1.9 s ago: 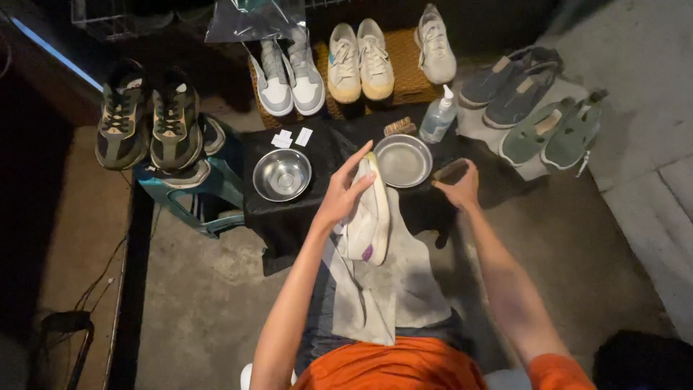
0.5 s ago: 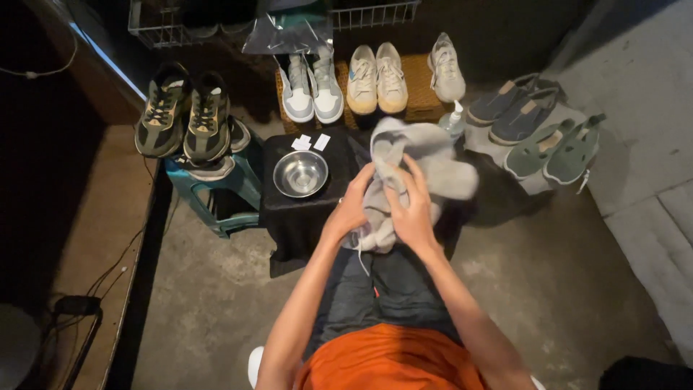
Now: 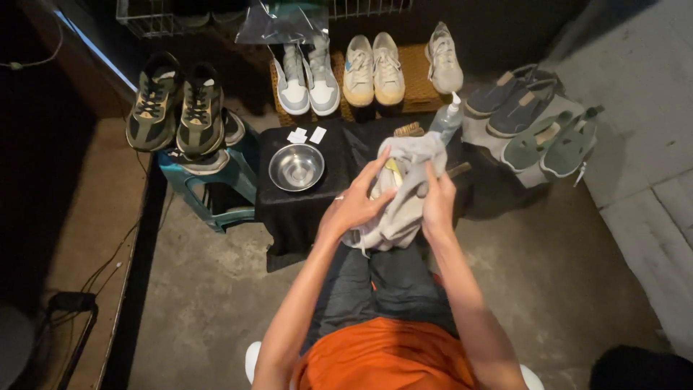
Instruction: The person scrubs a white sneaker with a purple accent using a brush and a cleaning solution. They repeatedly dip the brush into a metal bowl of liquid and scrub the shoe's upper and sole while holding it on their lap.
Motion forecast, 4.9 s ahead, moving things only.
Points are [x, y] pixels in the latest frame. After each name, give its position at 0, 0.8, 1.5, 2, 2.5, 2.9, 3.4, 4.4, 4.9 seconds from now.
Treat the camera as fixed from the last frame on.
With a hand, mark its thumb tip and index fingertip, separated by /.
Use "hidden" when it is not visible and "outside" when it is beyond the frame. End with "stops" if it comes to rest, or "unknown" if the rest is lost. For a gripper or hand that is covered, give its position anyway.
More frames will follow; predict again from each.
white sneaker with purple accent: [377, 200] [381, 216] [379, 207] [366, 194] [362, 197] [359, 192] [359, 188] [363, 202] [362, 199]
light grey towel: [407, 193] [415, 190] [425, 193] [394, 207] [391, 194] [398, 225] [386, 213] [382, 204] [412, 237]
left hand: [397, 192]/[392, 147] [411, 174]/[417, 159] [393, 155]/[405, 144] [367, 145]/[367, 128] [356, 138]/[353, 117] [342, 138]/[345, 125] [346, 138]/[349, 124] [385, 155]/[367, 128] [362, 141]/[347, 123]
right hand: [427, 162]/[421, 156] [402, 200]/[413, 193] [414, 206]/[422, 195] [385, 229]/[385, 221] [391, 197]/[403, 177] [392, 262]/[397, 254] [367, 224]/[388, 192] [371, 212]/[381, 179] [427, 263]/[414, 234]

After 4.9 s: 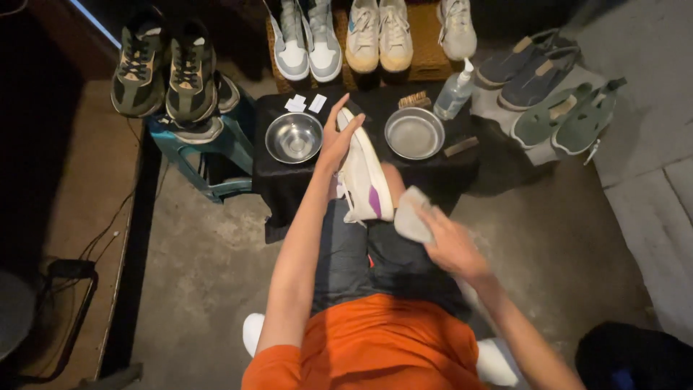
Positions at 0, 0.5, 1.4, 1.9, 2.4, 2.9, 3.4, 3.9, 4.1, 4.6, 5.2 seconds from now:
white sneaker with purple accent: [363, 173] [361, 168] [396, 163] [359, 120] [404, 154] [376, 170] [376, 150] [355, 108] [355, 98] [374, 151] [385, 160]
light grey towel: [413, 214] [407, 226] [451, 174] [384, 242] [396, 245] [396, 245] [396, 245] [389, 233] [379, 211] [375, 226] [382, 234]
left hand: [364, 111]/[349, 90] [359, 110]/[340, 83] [434, 190]/[402, 117] [424, 170]/[431, 149] [411, 237]/[436, 231] [408, 150]/[407, 82] [401, 129]/[391, 61] [383, 78]/outside [386, 63]/outside [403, 115]/[392, 47] [415, 128]/[410, 66]
right hand: [427, 241]/[415, 211] [417, 256]/[400, 232] [464, 160]/[464, 147] [400, 229]/[399, 202] [421, 170]/[411, 153] [387, 201]/[391, 158] [439, 161]/[444, 155] [367, 191]/[371, 189] [330, 211]/[321, 194] [400, 261]/[390, 256] [318, 244]/[325, 245]

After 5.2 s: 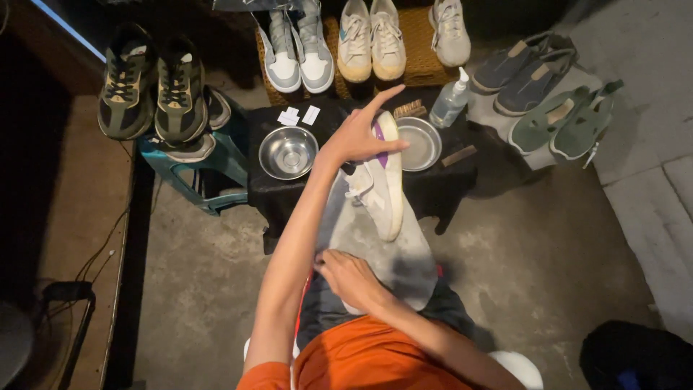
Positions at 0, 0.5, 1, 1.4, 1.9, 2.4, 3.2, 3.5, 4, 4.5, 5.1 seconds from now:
white sneaker with purple accent: [381, 182] [376, 190] [377, 186] [378, 190] [375, 190] [378, 188] [383, 192] stops
light grey towel: [381, 251] [375, 264] stops
dark wooden scrub brush: [458, 156] [458, 156] [461, 153] [414, 140] [419, 118] [429, 131] [414, 159] [407, 163] [404, 205] [406, 164] [411, 162]
left hand: [410, 149]/[404, 85] [402, 179]/[393, 120] [398, 179]/[390, 124] [397, 181]/[389, 128] [393, 181]/[386, 127] [393, 176]/[389, 127] [392, 177]/[399, 127] [392, 180]/[400, 132] stops
right hand: [317, 267]/[323, 267] [441, 147]/[446, 131] [446, 162]/[469, 140] [401, 160]/[420, 122] [403, 126]/[430, 99] [411, 135]/[437, 116] [404, 184]/[407, 133] [398, 185]/[398, 135] [402, 227]/[387, 187] [395, 190]/[403, 137] [400, 185]/[409, 132]

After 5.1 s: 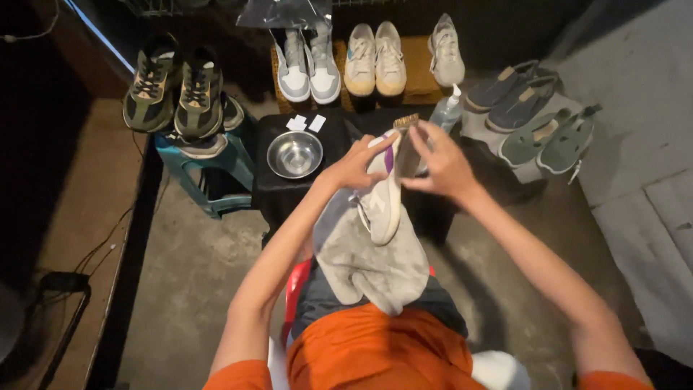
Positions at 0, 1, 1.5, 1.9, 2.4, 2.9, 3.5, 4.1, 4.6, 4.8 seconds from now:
white sneaker with purple accent: [381, 192] [377, 191] [376, 181] [378, 183] [370, 176] [386, 182] [391, 182] [386, 180] stops
dark wooden scrub brush: [408, 155] [401, 199] [397, 230] [402, 203] [400, 200] [406, 208] [410, 221] [400, 237] [406, 193] [399, 238]
left hand: [387, 178]/[397, 134] [384, 177]/[393, 135] [383, 167]/[385, 129] [391, 177]/[387, 135] [377, 179]/[374, 155] [394, 188]/[400, 162] [394, 187]/[405, 158] [389, 188]/[402, 165] [387, 199]/[396, 166] [385, 199]/[398, 167]
right hand: [398, 181]/[408, 129] [400, 224]/[392, 178] [398, 255]/[381, 211] [395, 229]/[398, 179] [393, 228]/[394, 176] [403, 235]/[395, 184] [412, 245]/[397, 198] [399, 263]/[385, 219] [398, 221]/[405, 169] [400, 264]/[382, 222]

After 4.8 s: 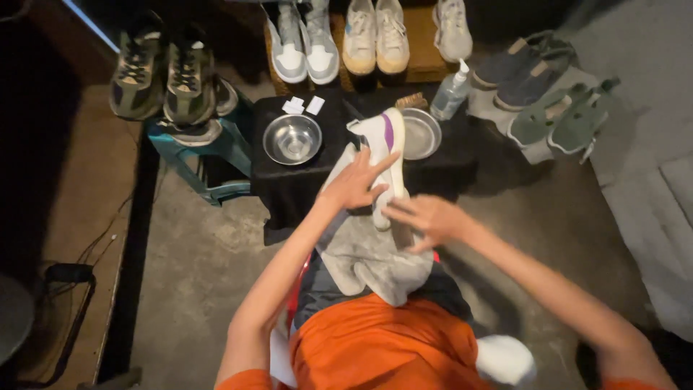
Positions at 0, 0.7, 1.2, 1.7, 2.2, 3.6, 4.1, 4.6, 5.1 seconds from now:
dark wooden scrub brush: [402, 227] [405, 211] [405, 223] [406, 201] [400, 236] [413, 197] [402, 239] [414, 189] [405, 217]
left hand: [387, 187]/[400, 152] [396, 184]/[401, 153] [392, 181]/[377, 137] [393, 182]/[381, 140] [395, 181]/[384, 139] [394, 187]/[386, 142] [398, 187]/[394, 144] [391, 185]/[383, 143] [388, 193]/[381, 148]
right hand: [403, 254]/[384, 211] [404, 239]/[392, 188] [401, 250]/[395, 201] [402, 230]/[398, 180] [399, 258]/[386, 226] [406, 226]/[407, 175] [405, 265]/[385, 227] [405, 218]/[412, 164] [412, 247]/[386, 196]

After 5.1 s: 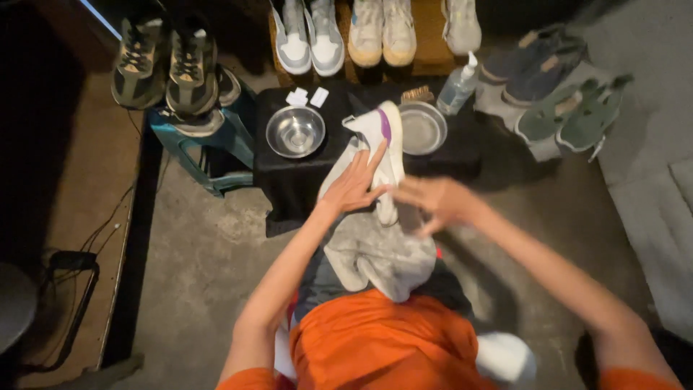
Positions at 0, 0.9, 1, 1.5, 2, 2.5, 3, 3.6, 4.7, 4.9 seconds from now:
dark wooden scrub brush: [408, 212] [399, 230] [401, 226] [400, 224] [407, 216] [410, 212] [404, 223] [406, 234] [396, 235] [407, 202]
left hand: [392, 187]/[385, 142] [392, 180]/[387, 136] [392, 177]/[385, 134] [390, 171]/[382, 132] [397, 179]/[392, 136] [396, 177]/[391, 136] [393, 178]/[390, 136] [397, 184]/[398, 141] [392, 183]/[389, 139] [392, 180]/[388, 138]
right hand: [414, 243]/[389, 191] [396, 256]/[387, 211] [405, 256]/[387, 209] [396, 250]/[393, 204] [409, 240]/[398, 197] [402, 240]/[406, 189] [407, 252]/[391, 203] [406, 255]/[389, 219] [395, 260]/[383, 219] [394, 228]/[403, 177]

